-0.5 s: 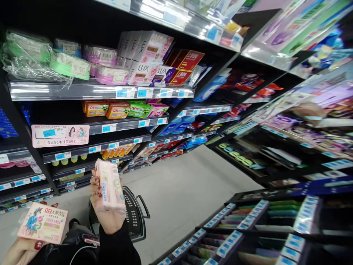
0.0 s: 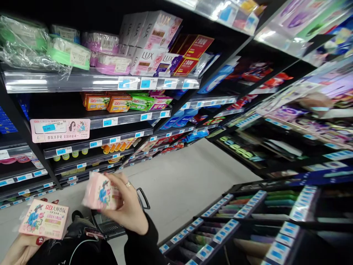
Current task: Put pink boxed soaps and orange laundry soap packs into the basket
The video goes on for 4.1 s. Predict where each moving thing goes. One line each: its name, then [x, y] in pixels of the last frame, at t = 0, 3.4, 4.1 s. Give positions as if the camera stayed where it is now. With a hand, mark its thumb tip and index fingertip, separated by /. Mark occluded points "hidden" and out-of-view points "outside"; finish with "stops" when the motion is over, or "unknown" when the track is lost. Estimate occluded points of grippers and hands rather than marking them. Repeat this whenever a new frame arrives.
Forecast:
pink boxed soap: [44, 219] [97, 194] [47, 254]
right hand: [102, 207]/[105, 174] [89, 211]/[103, 180] outside/[72, 238]

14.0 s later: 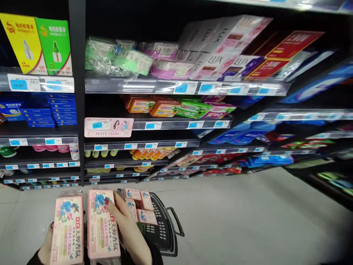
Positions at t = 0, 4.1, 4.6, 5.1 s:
pink boxed soap: [103, 225] [165, 222] [154, 214] [154, 214]
pink boxed soap: hidden hidden [116, 191] [140, 182]
right hand: [106, 199]/[101, 194] [162, 198]/[167, 202] [111, 211]/[121, 178] unknown

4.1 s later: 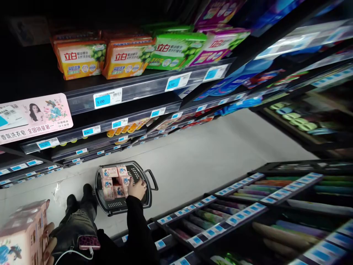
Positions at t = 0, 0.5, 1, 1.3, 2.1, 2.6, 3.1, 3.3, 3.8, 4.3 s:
pink boxed soap: [138, 191] [128, 187] stops
pink boxed soap: hidden [26, 237] [45, 232] [63, 227] [39, 259] outside [135, 198] [122, 189] [119, 192] [118, 191]
pink boxed soap: hidden hidden [4, 245] [6, 247] outside [10, 241] [12, 237] [14, 233] [22, 227] [28, 223]
right hand: [131, 177]/[137, 177] outside/[39, 208] unknown

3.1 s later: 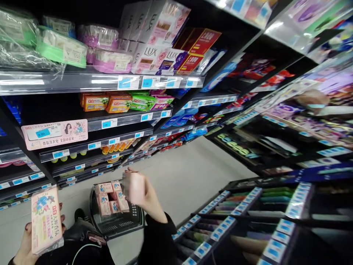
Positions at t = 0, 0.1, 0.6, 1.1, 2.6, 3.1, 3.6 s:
pink boxed soap: [134, 188] [122, 192] [115, 206] [115, 206] [124, 200] hidden hidden
pink boxed soap: [46, 219] [46, 217] [48, 217] [50, 217] [96, 202] [113, 184] [100, 200]
pink boxed soap: hidden hidden hidden hidden [52, 210] [53, 220] [51, 222]
left hand: [31, 217]/[55, 196] [35, 209]/[58, 190] unknown
right hand: [124, 192]/[125, 173] [126, 199]/[123, 183] [110, 209]/[109, 202] [111, 207]/[109, 200] [108, 194]/[82, 191] [123, 180]/[98, 173] [103, 212]/[107, 176]

